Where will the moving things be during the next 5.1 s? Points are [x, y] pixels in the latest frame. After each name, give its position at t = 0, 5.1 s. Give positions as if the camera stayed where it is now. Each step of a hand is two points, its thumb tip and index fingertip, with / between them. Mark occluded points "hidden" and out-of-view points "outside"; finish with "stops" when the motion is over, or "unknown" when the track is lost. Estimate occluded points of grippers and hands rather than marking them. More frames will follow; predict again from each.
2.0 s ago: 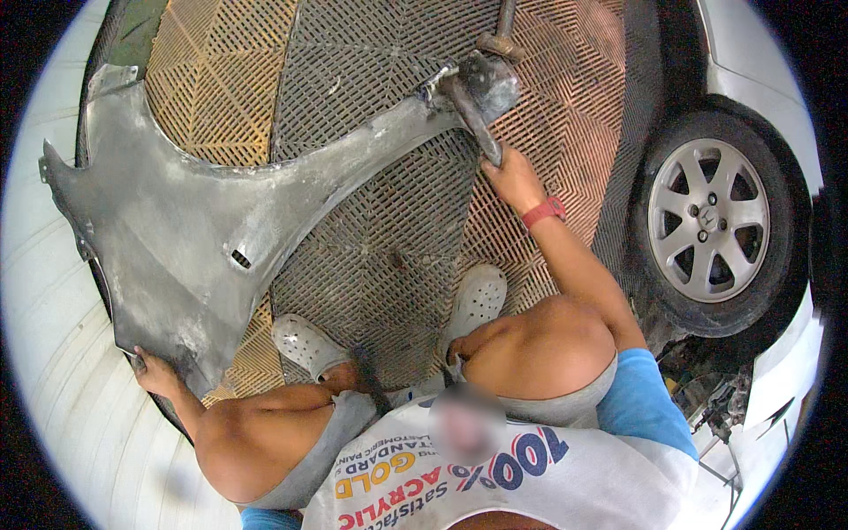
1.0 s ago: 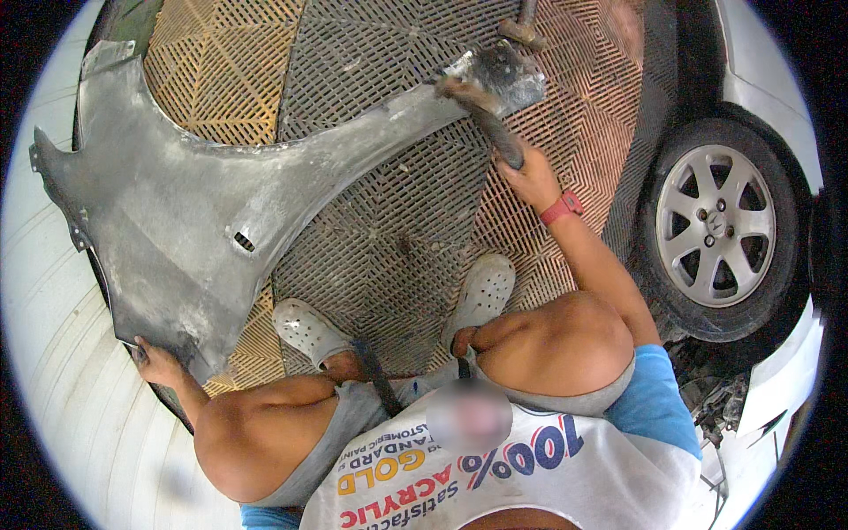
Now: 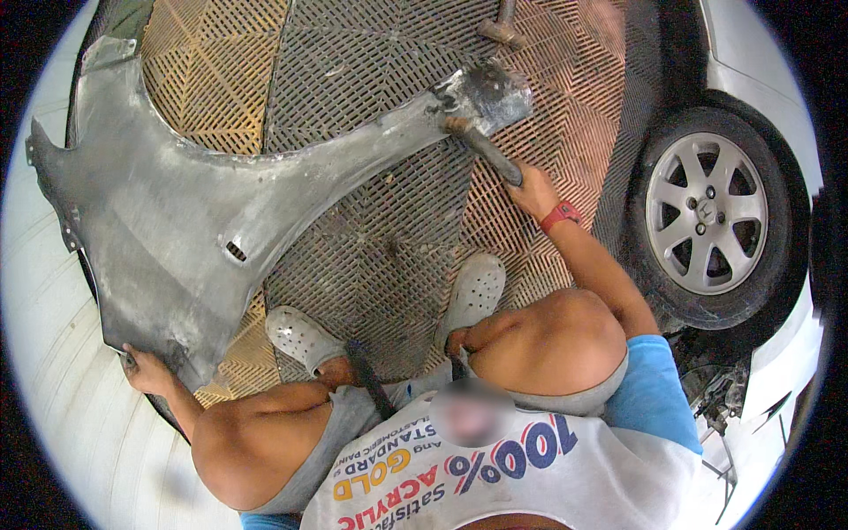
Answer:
hammer with thick dark handle: [488, 151] [522, 187]

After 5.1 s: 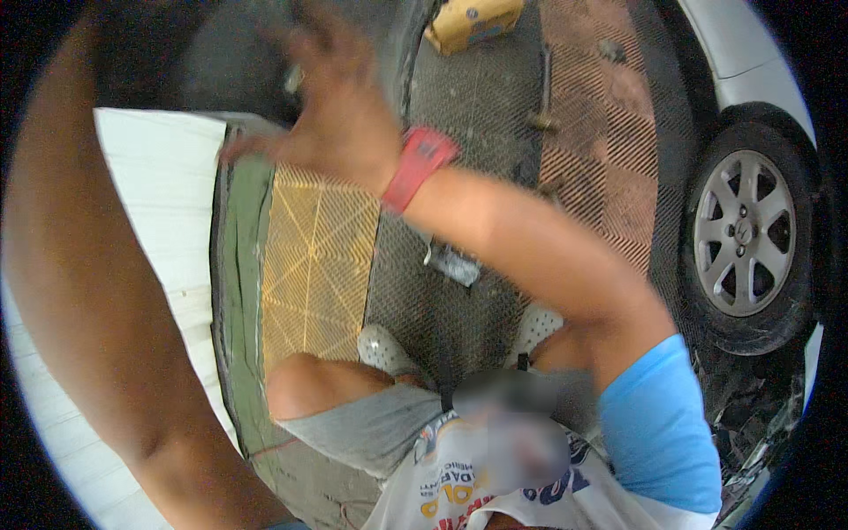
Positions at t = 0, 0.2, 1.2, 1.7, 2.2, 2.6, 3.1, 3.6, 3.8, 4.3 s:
car fender panel, white outside and gray inside: [285, 46] [313, 36] outside outside [228, 21] [185, 20] [179, 55] [327, 137] [322, 169] [335, 190]
hammer with thick dark handle: [554, 199] [554, 199] [554, 199] [554, 199] [554, 199] [554, 199] [554, 199] [554, 199] [554, 199] [575, 218]
right hand: [243, 128]/[290, 21] [205, 176]/[222, 94] outside outside [215, 73]/[207, 34] [155, 109]/[151, 69] [84, 147]/[93, 102] [202, 231]/[198, 195] [445, 152]/[473, 134] [576, 247]/[594, 241]

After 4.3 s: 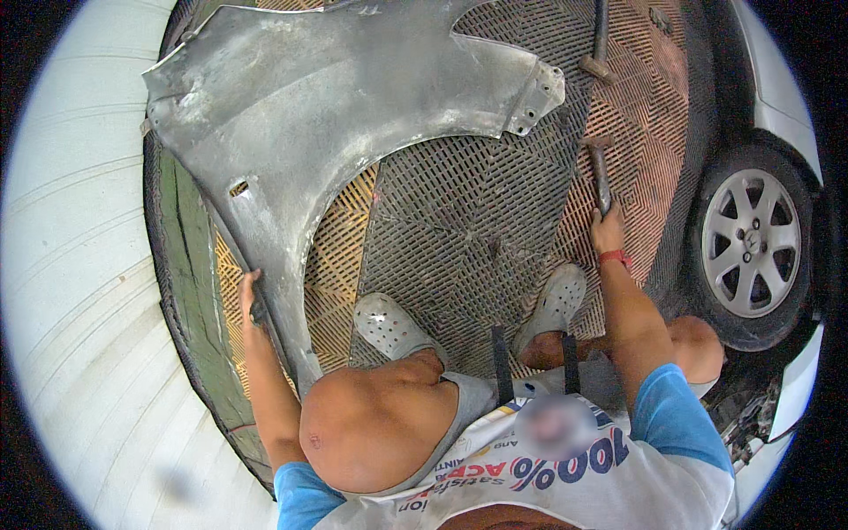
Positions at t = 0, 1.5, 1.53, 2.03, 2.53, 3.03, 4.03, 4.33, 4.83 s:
hammer with thick dark handle: [600, 176] [451, 145] [448, 148] [451, 146] [450, 140] [431, 144] [452, 143] [443, 143] [455, 140]
left hand: [255, 271]/[265, 271] [281, 268]/[285, 278] [280, 269]/[285, 278] [283, 268]/[286, 270] [284, 269]/[287, 274] [280, 266]/[287, 269] [283, 264]/[285, 269] [286, 266]/[290, 271] [286, 262]/[288, 264]
right hand: [596, 206]/[614, 203] [464, 187]/[481, 168] [464, 187]/[481, 168] [473, 188]/[488, 173] [467, 189]/[483, 167] [451, 192]/[469, 172] [468, 186]/[485, 169] [463, 191]/[478, 169] [468, 180]/[487, 163]

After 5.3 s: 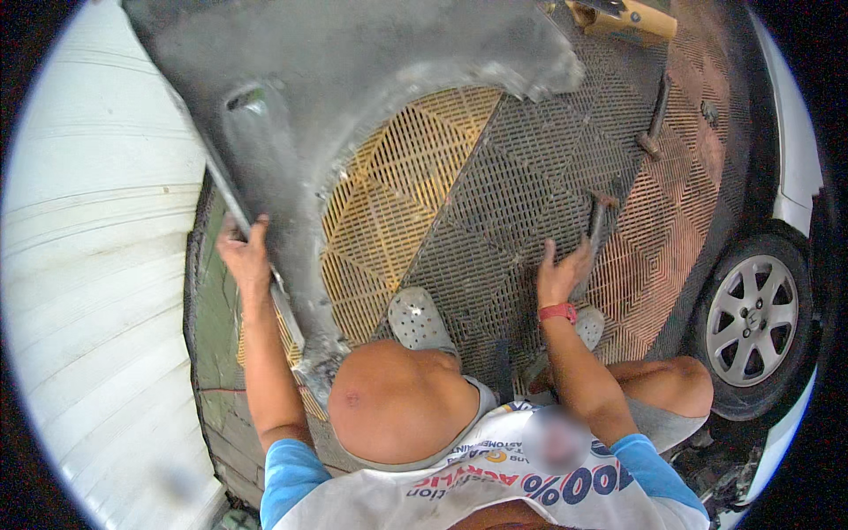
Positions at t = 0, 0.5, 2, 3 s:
car fender panel, white outside and gray inside: [318, 53] outside hidden outside
hammer with thick dark handle: [595, 232] [651, 265] [651, 265] hidden
left hand: [260, 218]/[249, 209] [326, 39]/[275, 40] [513, 250]/[488, 168] [501, 214]/[473, 141]
right hand: [550, 240]/[587, 234] outside [671, 149]/[704, 95] [545, 243]/[671, 161]

